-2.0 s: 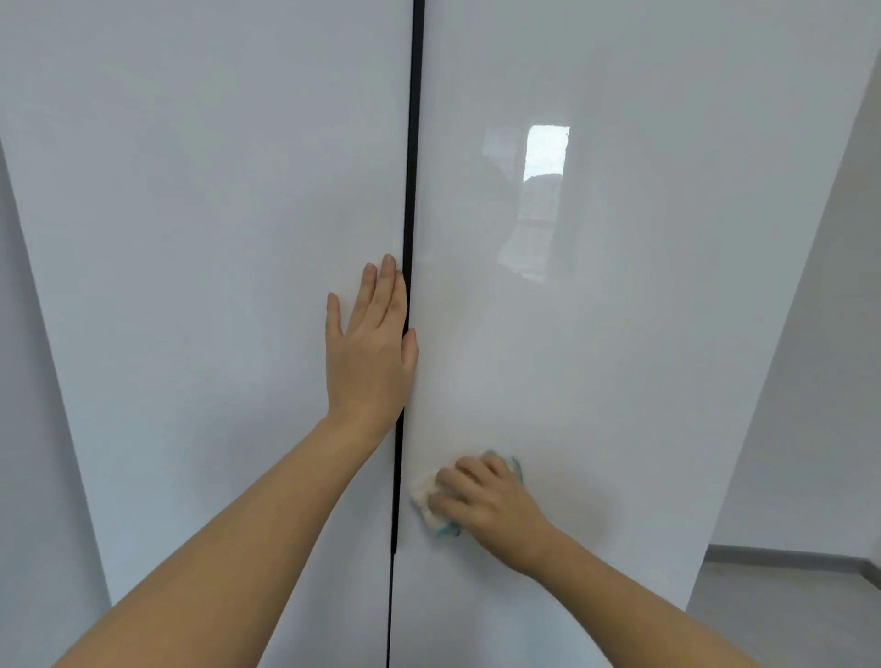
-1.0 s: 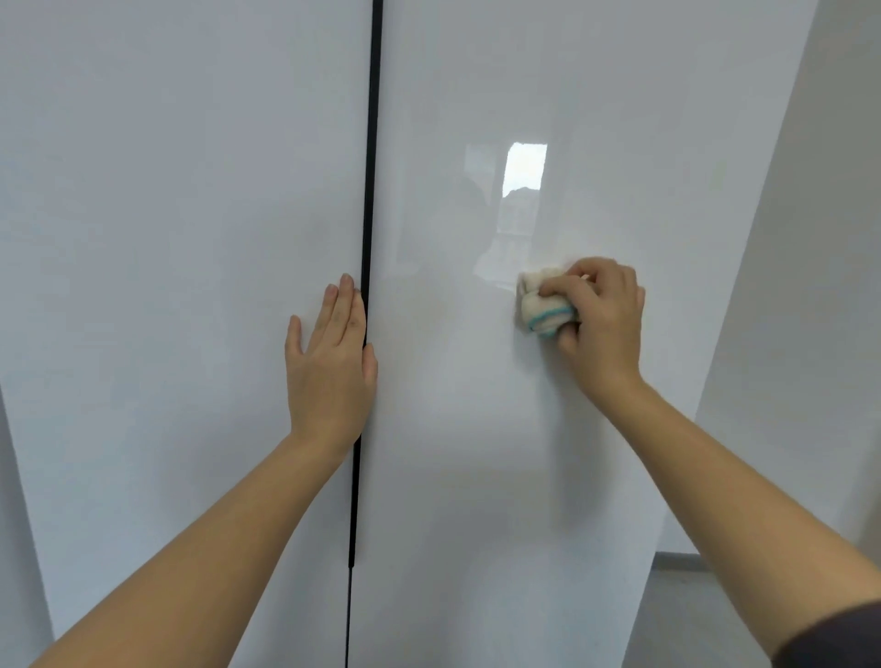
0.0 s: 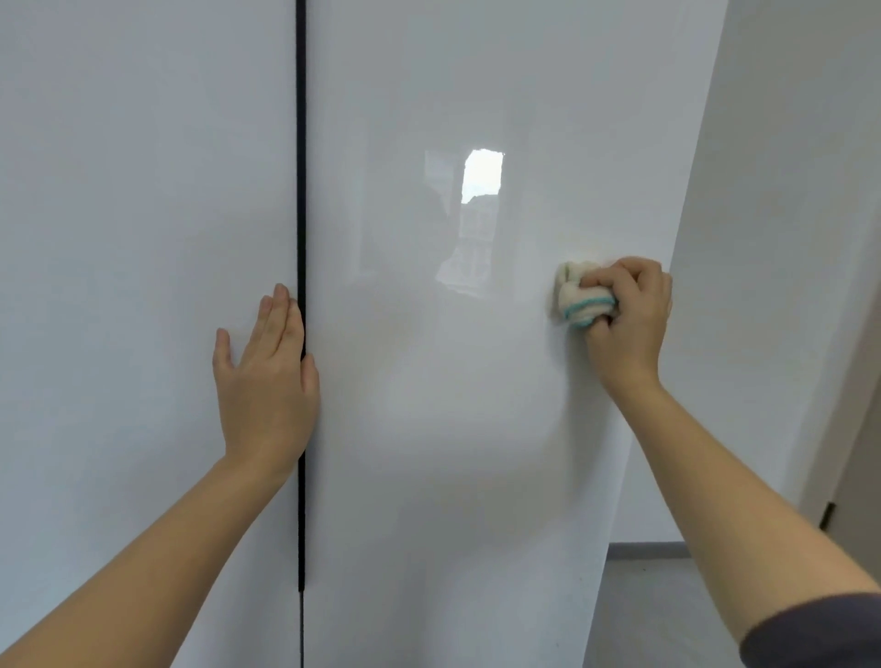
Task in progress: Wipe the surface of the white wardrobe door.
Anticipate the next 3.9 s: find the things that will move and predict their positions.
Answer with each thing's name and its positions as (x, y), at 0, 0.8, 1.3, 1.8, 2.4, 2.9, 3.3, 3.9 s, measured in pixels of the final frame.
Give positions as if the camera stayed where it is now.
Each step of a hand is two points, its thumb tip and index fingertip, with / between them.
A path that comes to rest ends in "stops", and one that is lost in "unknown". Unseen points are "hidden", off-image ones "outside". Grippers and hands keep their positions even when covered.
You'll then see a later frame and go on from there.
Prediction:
cream cleaning cloth with teal trim: (586, 293) (600, 400) (480, 411) (353, 534) (565, 514) (404, 482) (447, 510) (545, 566)
left hand: (296, 358)/(285, 302) (300, 361)/(286, 307) (279, 412)/(292, 358) (260, 469)/(287, 413) (299, 484)/(288, 422) (281, 468)/(291, 423) (298, 477)/(286, 424) (305, 530)/(292, 466)
right hand: (602, 311)/(582, 287) (608, 407)/(596, 390) (497, 433)/(482, 401) (337, 517)/(337, 532) (549, 521)/(547, 533) (395, 463)/(386, 482) (451, 489)/(436, 501) (563, 592)/(546, 554)

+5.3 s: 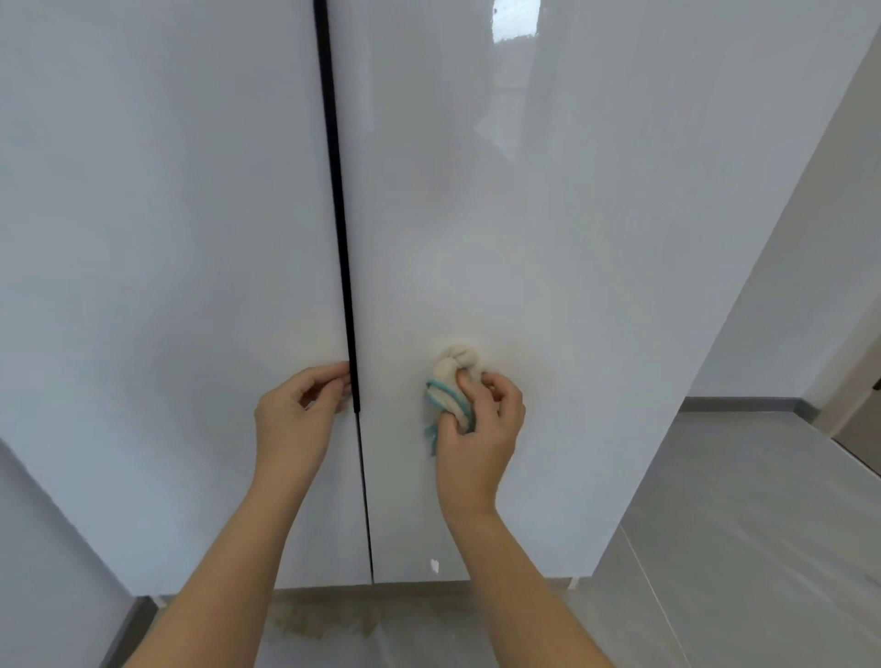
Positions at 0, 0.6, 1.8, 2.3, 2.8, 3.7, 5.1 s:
cream cleaning cloth with teal trim: (452, 390) (395, 429) (400, 475) (400, 487) (401, 553) (417, 578) (529, 312)
left hand: (335, 385)/(350, 364) (344, 425)/(353, 417) (372, 494)/(367, 468) (378, 474)/(369, 484) (383, 545)/(372, 555) (405, 574)/(395, 578) (498, 307)/(481, 330)
right hand: (450, 411)/(453, 374) (395, 449)/(379, 414) (410, 498)/(422, 496) (415, 479)/(410, 481) (409, 545)/(413, 552) (425, 567)/(430, 577) (560, 297)/(575, 314)

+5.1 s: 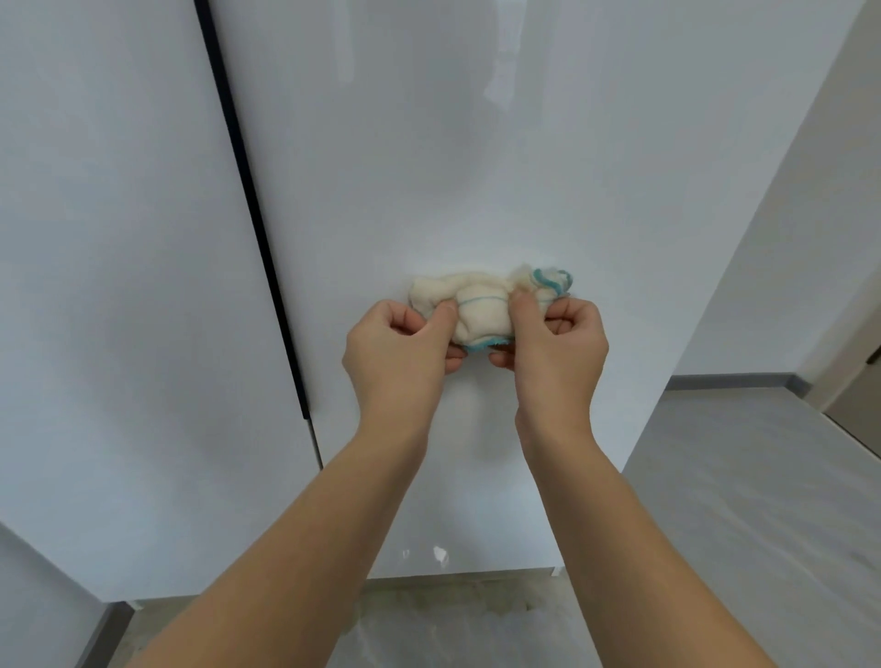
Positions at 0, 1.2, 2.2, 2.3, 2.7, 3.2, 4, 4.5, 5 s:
cream cleaning cloth with teal trim: (485, 307) (488, 457) (489, 400) (492, 395) (484, 396) (473, 490) (454, 582) (501, 496) (603, 307)
left hand: (449, 302)/(429, 330) (452, 459)/(452, 453) (452, 406)/(451, 375) (449, 392)/(452, 375) (445, 390)/(461, 376) (436, 484)/(450, 483) (424, 593)/(437, 588) (473, 486)/(483, 481) (556, 296)/(571, 293)
right hand: (520, 288)/(537, 307) (511, 460)/(550, 421) (506, 409)/(513, 386) (515, 394)/(515, 379) (505, 403)/(501, 387) (494, 487)/(484, 484) (471, 588)/(462, 580) (510, 514)/(514, 484) (609, 335)/(626, 302)

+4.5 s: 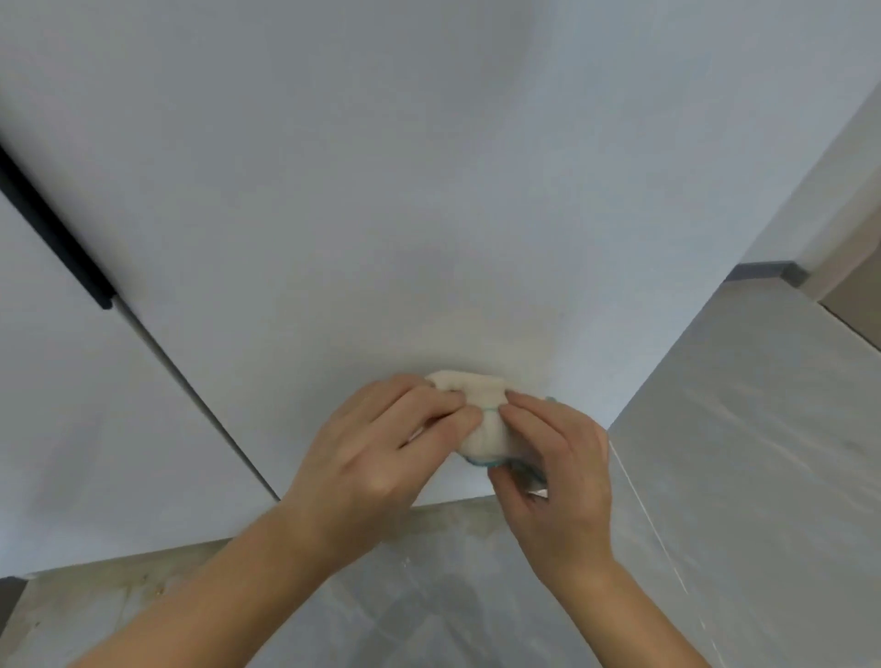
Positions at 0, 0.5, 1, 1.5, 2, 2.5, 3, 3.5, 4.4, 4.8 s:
cream cleaning cloth with teal trim: (487, 420) outside (682, 44) (551, 370) (565, 375) (511, 479) (507, 507) (718, 299) (718, 279) (595, 442)
left hand: (444, 409)/(458, 400) outside (614, 21)/(646, 23) (510, 364)/(527, 367) (508, 372)/(527, 375) (475, 473)/(485, 474) (449, 537)/(473, 525) (636, 289)/(654, 310) (657, 273)/(678, 282) (559, 442)/(568, 446)
right hand: (499, 444)/(507, 402) (734, 78)/outside (706, 75)/(699, 16) (563, 375)/(556, 355) (583, 391)/(603, 349) (520, 477)/(527, 467) (516, 509)/(520, 501) (748, 306)/(780, 286) (731, 291)/(760, 283) (605, 449)/(612, 443)

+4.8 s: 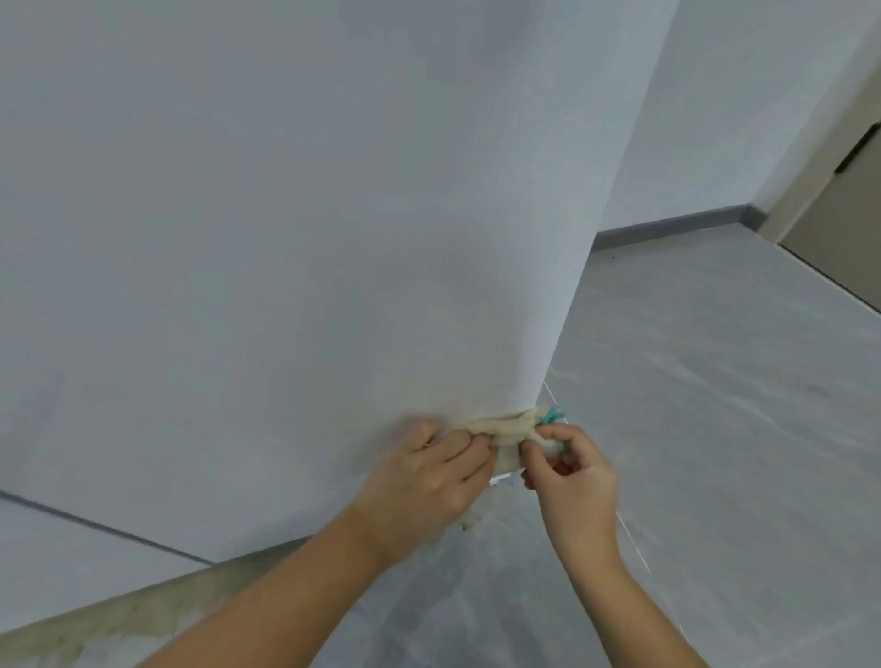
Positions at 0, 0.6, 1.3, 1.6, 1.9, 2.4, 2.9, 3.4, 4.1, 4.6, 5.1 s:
cream cleaning cloth with teal trim: (511, 439) (486, 505) (496, 454) (484, 444) (460, 395) outside hidden hidden hidden hidden hidden
left hand: (466, 447)/(481, 449) (430, 552)/(446, 543) (366, 478)/(406, 468) (334, 438)/(369, 437) (309, 381)/(348, 384) outside/(17, 108) unknown
right hand: (526, 445)/(528, 439) (496, 507)/(493, 500) (504, 464)/(535, 445) (459, 451)/(502, 418) (442, 425)/(444, 380) outside unknown

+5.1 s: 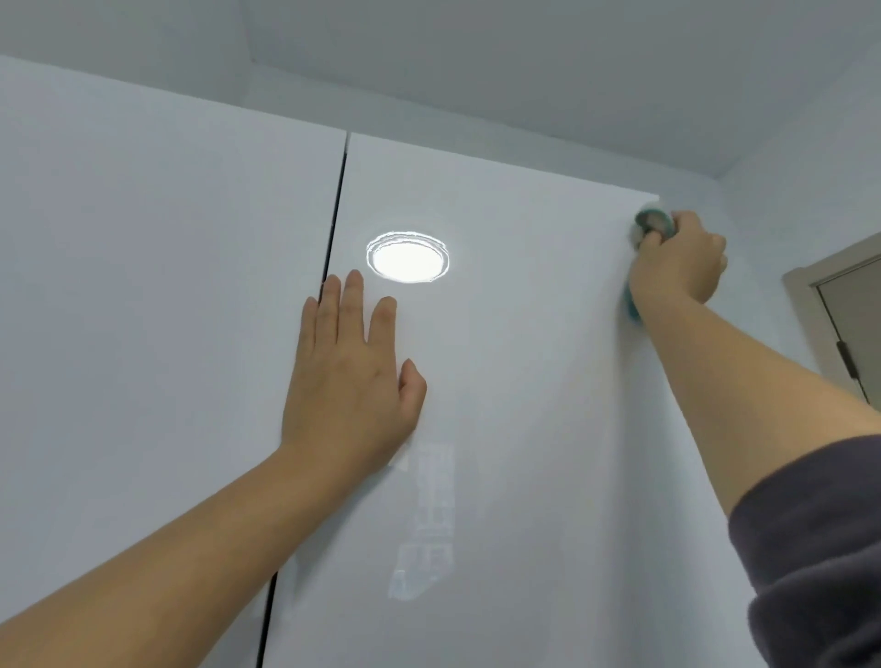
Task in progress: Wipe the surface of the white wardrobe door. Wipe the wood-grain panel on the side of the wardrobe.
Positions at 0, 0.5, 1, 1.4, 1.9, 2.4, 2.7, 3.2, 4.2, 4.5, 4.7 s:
cream cleaning cloth with teal trim: (652, 230) (434, 242) (445, 412) (579, 257) (700, 252) (668, 266) (667, 228) (596, 273) (584, 273) (543, 307) (532, 315)
left hand: (400, 360)/(373, 309) (322, 350)/(346, 265) (356, 335)/(367, 274) (532, 329)/(526, 269) (666, 316)/(656, 265) (677, 257)/(665, 220) (665, 247)/(652, 259) (653, 261)/(659, 216) (659, 262)/(655, 228) (666, 267)/(654, 251) (664, 265)/(652, 255)
right hand: (667, 233)/(670, 226) (449, 260)/(438, 224) (482, 398)/(453, 388) (595, 274)/(580, 244) (709, 260)/(703, 238) (676, 258)/(680, 251) (672, 223)/(672, 219) (603, 278)/(594, 275) (591, 277)/(582, 272) (550, 310)/(542, 307) (538, 319)/(530, 317)

